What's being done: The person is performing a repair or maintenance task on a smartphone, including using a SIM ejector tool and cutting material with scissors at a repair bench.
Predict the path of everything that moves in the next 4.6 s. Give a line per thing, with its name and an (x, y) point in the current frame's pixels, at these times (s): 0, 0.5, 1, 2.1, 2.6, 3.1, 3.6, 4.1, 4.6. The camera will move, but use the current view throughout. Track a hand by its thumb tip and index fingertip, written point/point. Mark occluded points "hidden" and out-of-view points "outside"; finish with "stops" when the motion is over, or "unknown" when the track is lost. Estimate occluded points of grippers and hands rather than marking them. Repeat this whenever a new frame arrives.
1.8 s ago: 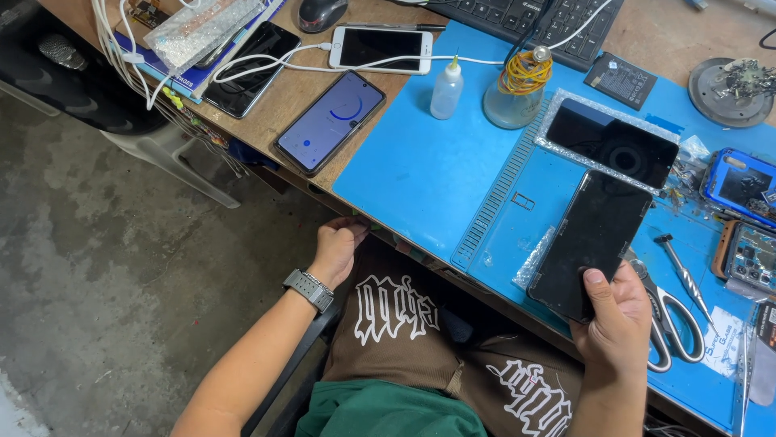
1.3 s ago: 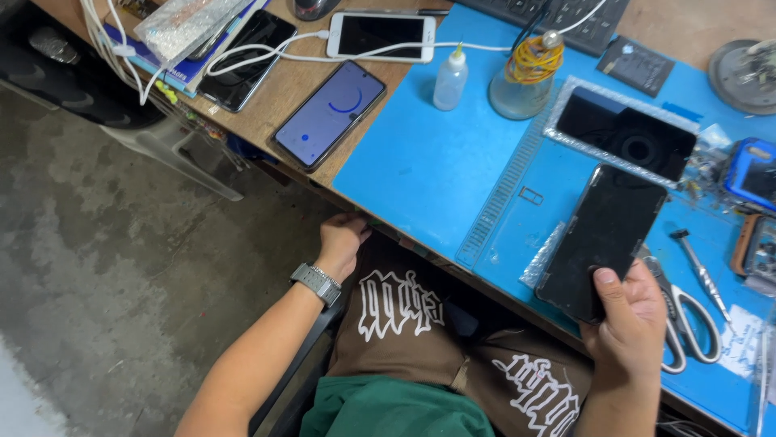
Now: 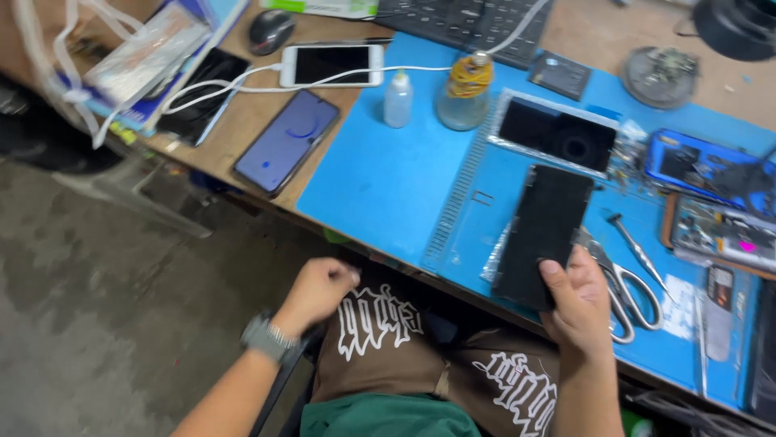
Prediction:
dark Redmi smartphone with white back sticker: (543, 238) (430, 310) (444, 327) (473, 277) (480, 336) (481, 379) (565, 320) (554, 317) (537, 339)
small SIM card tray: (481, 198) (481, 198) (481, 198) (481, 198) (481, 198) (481, 198) (483, 198) (485, 236) (481, 234)
left hand: (354, 277)/(357, 270) (436, 317)/(455, 281) (463, 344)/(481, 301) (468, 281)/(478, 272) (463, 338)/(468, 335) (484, 350)/(474, 354) (482, 197)/(481, 195) (488, 229)/(486, 225) (500, 329)/(502, 329)
right hand: (545, 256)/(545, 244) (476, 337)/(490, 311) (485, 305)/(483, 299) (509, 337)/(510, 333) (593, 354)/(619, 326) (511, 374)/(514, 309) (594, 334)/(592, 293) (583, 334)/(587, 287) (569, 305)/(552, 271)

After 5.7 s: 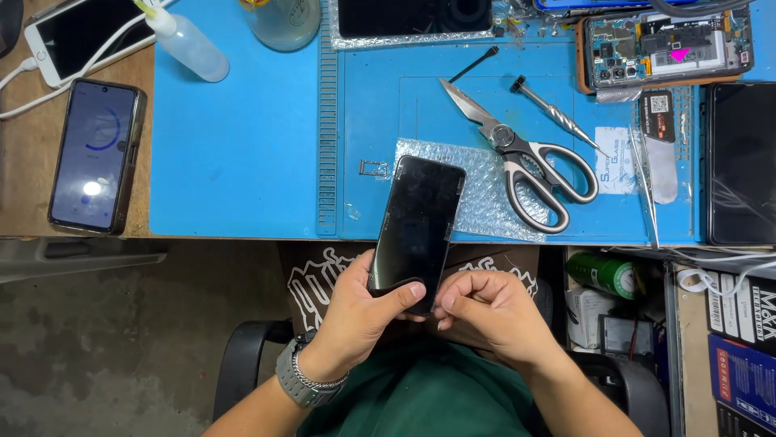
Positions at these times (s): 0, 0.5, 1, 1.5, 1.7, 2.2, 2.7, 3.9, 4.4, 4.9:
dark Redmi smartphone with white back sticker: (417, 231) (417, 233) (417, 233) (417, 232) (418, 231) (423, 232) (421, 256) (319, 408) (301, 361) (276, 401)
left hand: (422, 286)/(414, 262) (426, 291)/(410, 263) (430, 293)/(411, 264) (432, 291)/(416, 257) (436, 300)/(417, 260) (433, 294)/(427, 257) (434, 335)/(436, 309) (364, 397)/(398, 382) (290, 379)/(355, 367) (289, 376)/(368, 355)
right hand: (443, 299)/(443, 310) (434, 298)/(440, 307) (434, 297)/(441, 306) (435, 296)/(441, 308) (437, 298)/(446, 310) (436, 302)/(444, 313) (447, 333)/(457, 342) (438, 363)/(436, 349) (419, 331)/(412, 318) (429, 321)/(446, 285)

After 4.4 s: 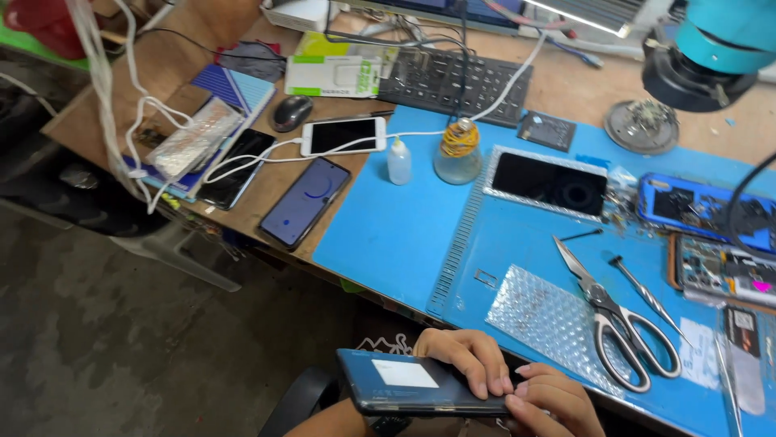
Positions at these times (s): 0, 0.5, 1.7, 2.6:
dark Redmi smartphone with white back sticker: (422, 384) (433, 384) (557, 357) (513, 266)
small SIM card tray: (485, 278) (485, 278) (485, 278) (396, 254)
left hand: (438, 378)/(481, 392) (457, 366)/(496, 386) (481, 331)/(485, 334) (395, 257)/(401, 253)
right hand: (506, 412)/(507, 395) (521, 403)/(544, 377) (562, 377)/(571, 334) (533, 266)/(510, 259)

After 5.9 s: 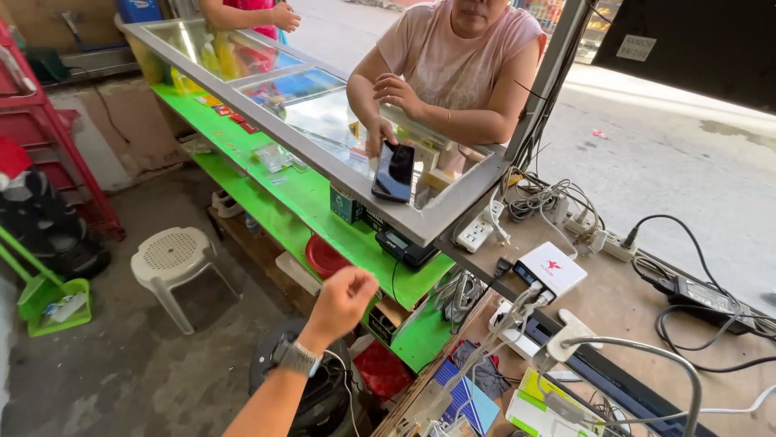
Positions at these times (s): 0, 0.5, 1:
glossy black smartphone: (394, 171) (366, 169) (381, 285)
left hand: (377, 284)/(373, 294) (366, 185)/(356, 186) (354, 272)/(362, 271)

